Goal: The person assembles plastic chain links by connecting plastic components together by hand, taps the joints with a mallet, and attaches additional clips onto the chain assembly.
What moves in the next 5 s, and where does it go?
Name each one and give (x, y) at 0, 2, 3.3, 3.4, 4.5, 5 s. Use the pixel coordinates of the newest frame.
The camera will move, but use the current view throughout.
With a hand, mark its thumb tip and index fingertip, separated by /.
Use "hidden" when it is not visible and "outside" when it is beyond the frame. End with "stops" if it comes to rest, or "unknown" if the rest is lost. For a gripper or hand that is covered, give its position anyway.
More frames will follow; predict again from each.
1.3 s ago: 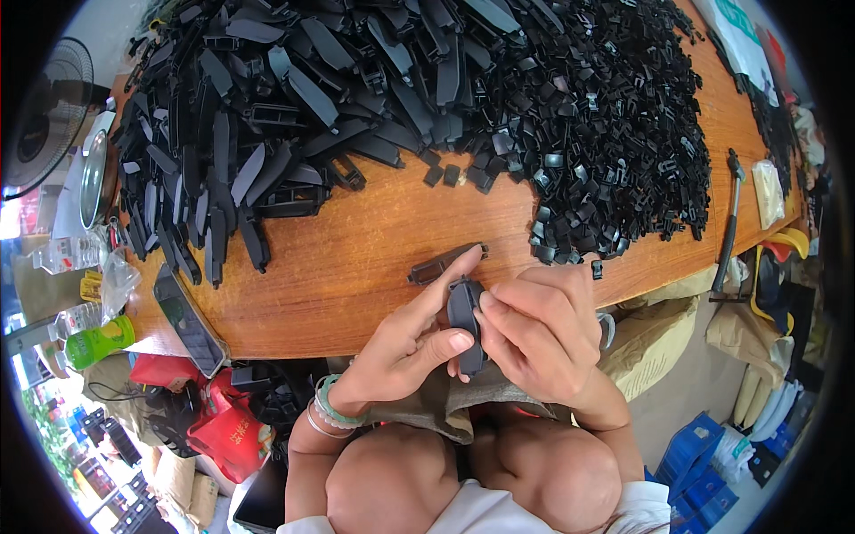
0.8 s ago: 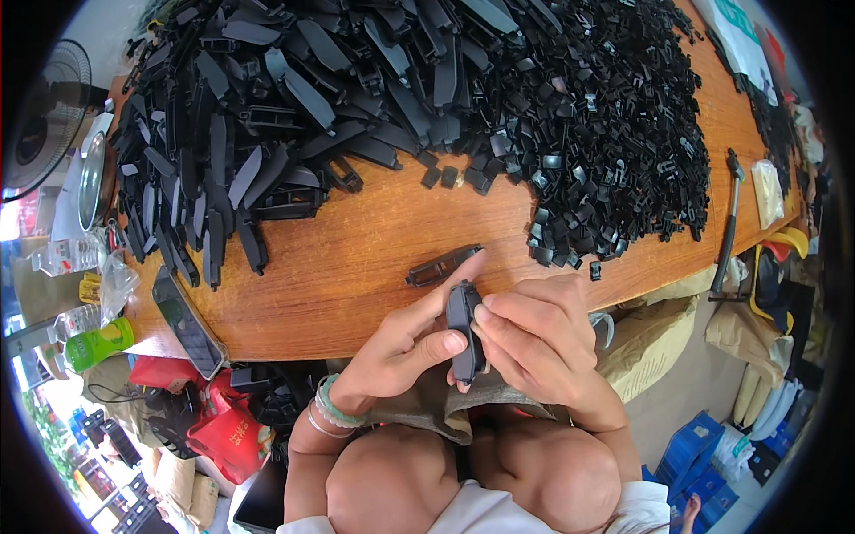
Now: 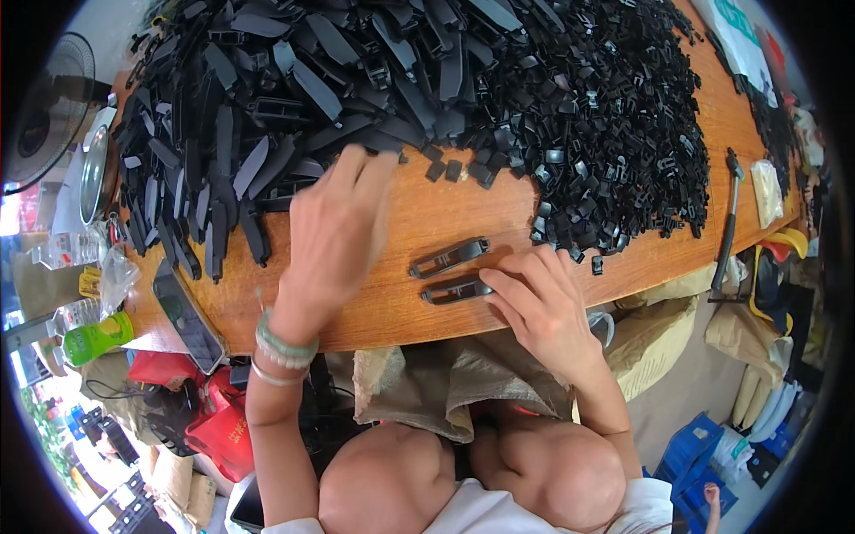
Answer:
black plastic chain link: (457, 290) (441, 254) stops
black plastic chain link: hidden hidden (423, 290) (416, 295) (437, 311) (459, 321)
left hand: (387, 186)/(388, 175) (395, 145)/(402, 128) (397, 246)/(451, 234) (398, 248)/(451, 235) (416, 279)/(448, 238) (404, 227)/(400, 211)
right hand: (493, 303)/(492, 278) (488, 269)/(492, 248) (472, 264)/(479, 250) (472, 269)/(480, 253) (468, 324)/(456, 294) (482, 327)/(489, 303)

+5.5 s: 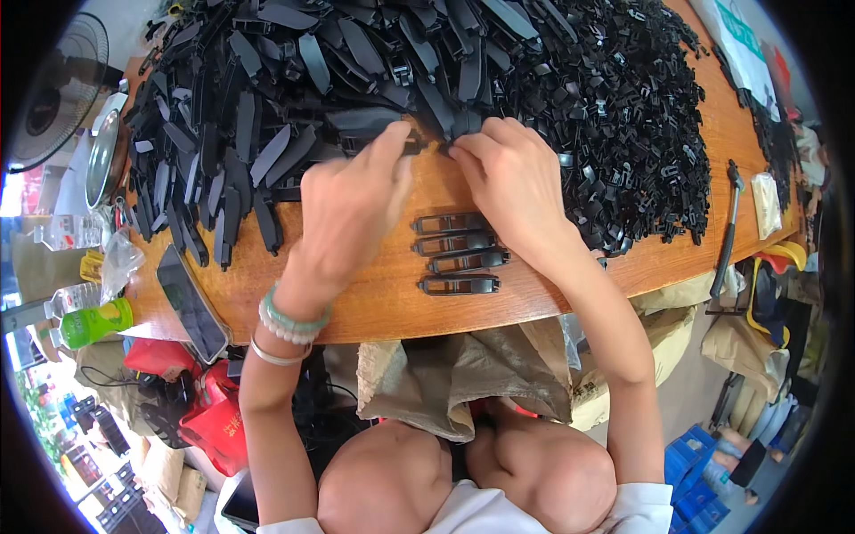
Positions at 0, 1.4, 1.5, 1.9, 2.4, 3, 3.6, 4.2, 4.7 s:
black plastic chain link: (407, 144) (440, 247) (440, 248) (453, 259) (478, 342) (486, 290) stops
black plastic chain link: hidden hidden hidden hidden hidden (353, 157) (442, 274) (461, 279) (478, 290)
left hand: (390, 159)/(401, 132) (414, 263)/(439, 218) (418, 264)/(441, 218) (436, 280)/(457, 226) (456, 319)/(490, 295) (362, 159)/(357, 140) (431, 264)/(453, 224) (448, 266)/(479, 231) (470, 281)/(489, 241)
right hand: (459, 158)/(470, 157) (474, 228)/(472, 193) (468, 232)/(470, 205) (470, 262)/(472, 224) (498, 340)/(499, 306) (491, 191)/(496, 178) (519, 177)/(519, 165) (517, 260)/(511, 230) (497, 272)/(506, 253)

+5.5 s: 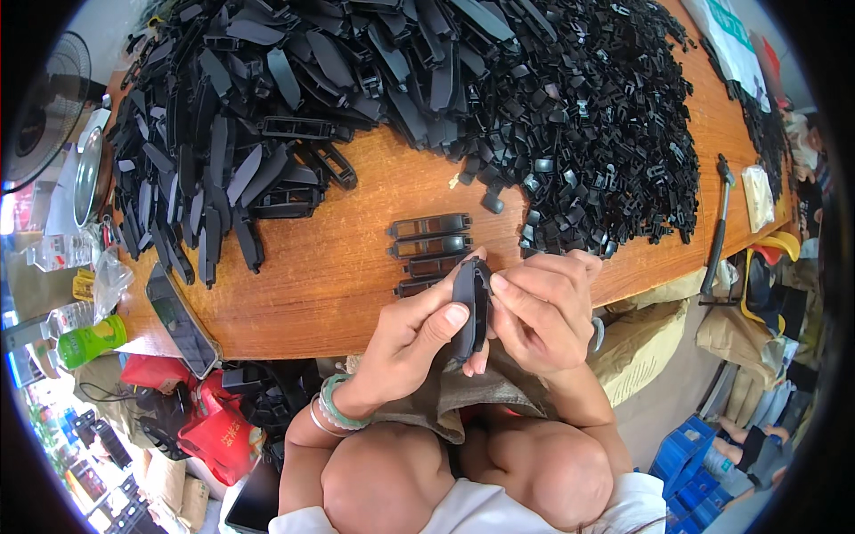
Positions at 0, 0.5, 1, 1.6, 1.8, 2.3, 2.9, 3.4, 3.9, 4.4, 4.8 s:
black plastic chain link: (469, 310) (456, 315) (463, 316) (435, 275) stops
black plastic chain link: hidden hidden hidden hidden (374, 139) (441, 259) (448, 283) (456, 329) (454, 291) stops
black plastic chain link: hidden hidden hidden hidden hidden hidden hidden hidden hidden (382, 317) (443, 323)
small black plastic clip: hidden hidden hidden hidden hidden (475, 238) (465, 253) hidden hidden hidden hidden
small black plastic clip: hidden hidden hidden hidden hidden hidden hidden hidden hidden (496, 217) (468, 290)
left hand: (461, 305)/(479, 257) (450, 311)/(472, 257) (440, 336)/(424, 295) (396, 135)/(422, 109) (374, 178)/(367, 130) (419, 290)/(435, 234) (442, 326)/(456, 262) (278, 197)/(275, 177) (262, 173)/(251, 152) (403, 332)/(389, 298) (448, 337)/(445, 264)
right hand: (489, 303)/(497, 278) (479, 329)/(476, 298) (500, 333)/(500, 302) (493, 222)/(489, 194) (507, 206)/(510, 189) (477, 251)/(485, 227) (476, 297)/(476, 255) (492, 340)/(484, 318) (503, 206)/(504, 188) (498, 225)/(508, 218) (476, 296)/(473, 274)

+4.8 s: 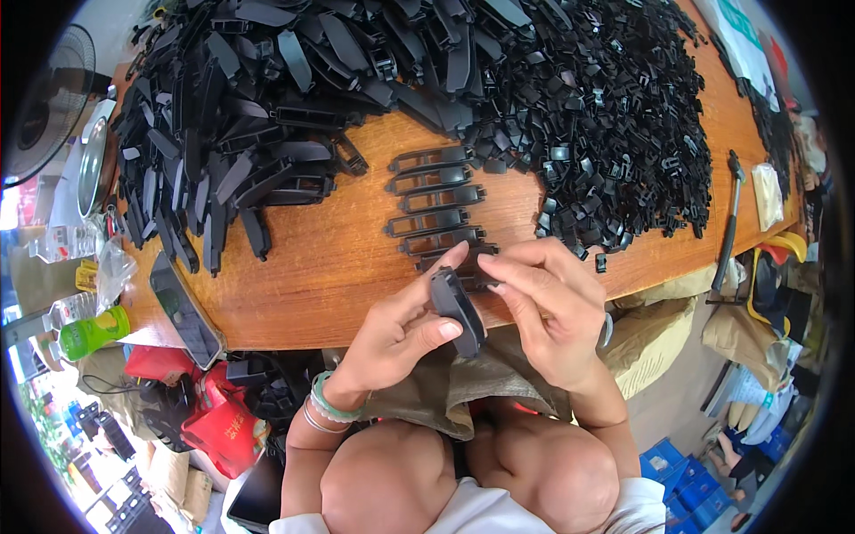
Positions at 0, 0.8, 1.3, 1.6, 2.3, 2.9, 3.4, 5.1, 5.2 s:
black plastic chain link: (457, 311) (458, 316) (450, 373) (476, 313) (479, 293) stops
black plastic chain link: hidden hidden hidden hidden (371, 242) (441, 261) (465, 262) (483, 310) (480, 309)
small black plastic clip: hidden hidden hidden hidden (498, 164) (480, 244) (488, 231) hidden hidden
left hand: (461, 327)/(458, 252) (461, 331)/(466, 262) (452, 350)/(480, 309) (257, 199)/(240, 164) (381, 254)/(354, 234) (463, 283)/(430, 250) (460, 286)/(460, 227) (445, 328)/(457, 315) (443, 328)/(456, 315)
right hand: (491, 285)/(489, 260) (484, 316)/(481, 287) (487, 347)/(464, 321) (504, 331)/(506, 305) (516, 171)/(519, 164) (487, 254)/(488, 235) (491, 245)/(500, 226) (736, 218)/(740, 211) (736, 222)/(737, 213)

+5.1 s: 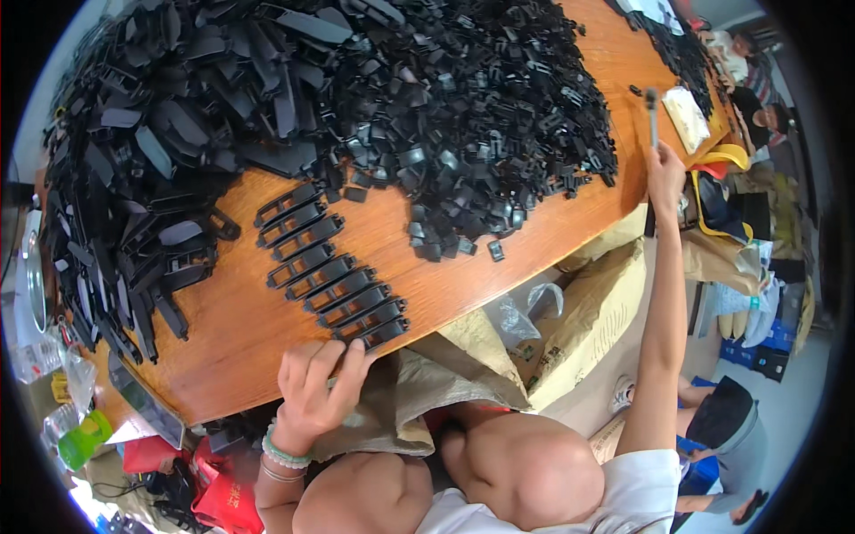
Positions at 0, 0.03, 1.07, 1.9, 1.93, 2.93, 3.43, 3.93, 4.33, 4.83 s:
black plastic chain link: (382, 332) (379, 332) (361, 338) stops
mallet with black handle: (655, 150) (653, 151) (424, 340) (376, 293) (364, 289) (344, 279) (365, 252) (348, 233) (341, 214) (651, 138)
left hand: (357, 358)/(356, 345) (356, 358)/(356, 345) (361, 360)/(353, 348) (375, 357)/(346, 325) (375, 356)/(341, 320) (370, 367)/(312, 306) (375, 361)/(310, 280) (368, 347)/(292, 251) (352, 313)/(278, 210) (343, 304)/(276, 205)
right hand: (649, 149)/(652, 141) (649, 154)/(649, 145) (505, 353)/(457, 310) (473, 320)/(411, 265) (469, 317)/(407, 261) (439, 305)/(380, 256) (440, 280)/(395, 227) (415, 263)/(366, 210) (397, 236)/(362, 182) (644, 137)/(656, 120)

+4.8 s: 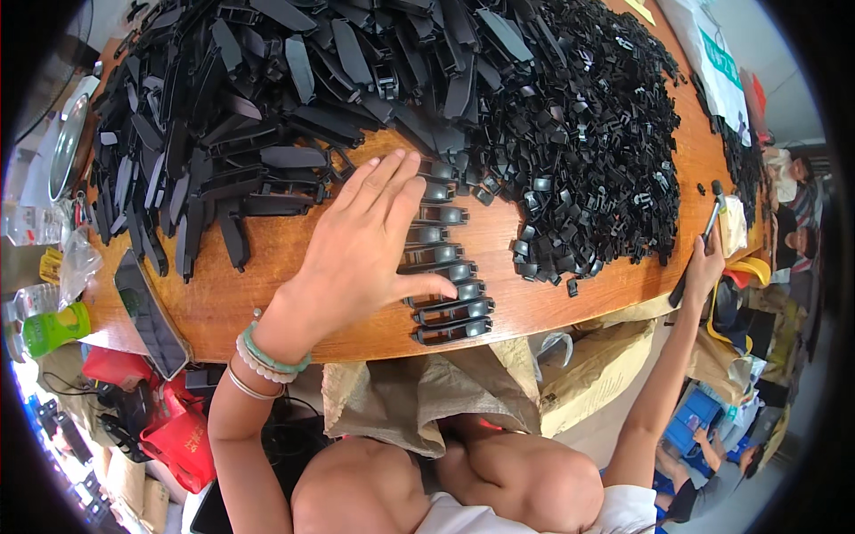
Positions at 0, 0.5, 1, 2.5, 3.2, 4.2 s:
black plastic chain link: (437, 171) (437, 171) (345, 228) (403, 340) (416, 339) (402, 342)
black plastic chain link: (437, 192) (437, 192) (362, 242) (417, 321) stops
black plastic chain link: (440, 215) (440, 215) (381, 250) (410, 300) stops
black plastic chain link: (425, 235) (425, 235) (392, 280) (435, 286) stops
black plastic chain link: (430, 254) (430, 254) (416, 275) (430, 263) stops
black plastic chain link: (444, 272) (444, 272) (435, 278) (428, 241) stops
black plastic chain link: (458, 291) (458, 291) (454, 286) (435, 223) stops
black plastic chain link: (452, 311) (452, 311) (470, 292) (446, 206) stops
black plastic chain link: (452, 330) (452, 330) (482, 308) (465, 194) stops
small black plastic clip: hidden hidden hidden (600, 238) (436, 329) (417, 346)
left hand: (441, 292)/(419, 178) (439, 280)/(422, 185) (348, 274)/(352, 239) (389, 350)/(389, 336) (394, 351)/(393, 341) (389, 357)/(386, 342)
right hand: (700, 235)/(714, 223) (518, 360)/(514, 342) (482, 321)/(488, 292) (600, 241)/(610, 239) (436, 371)/(434, 350) (627, 257)/(632, 241)

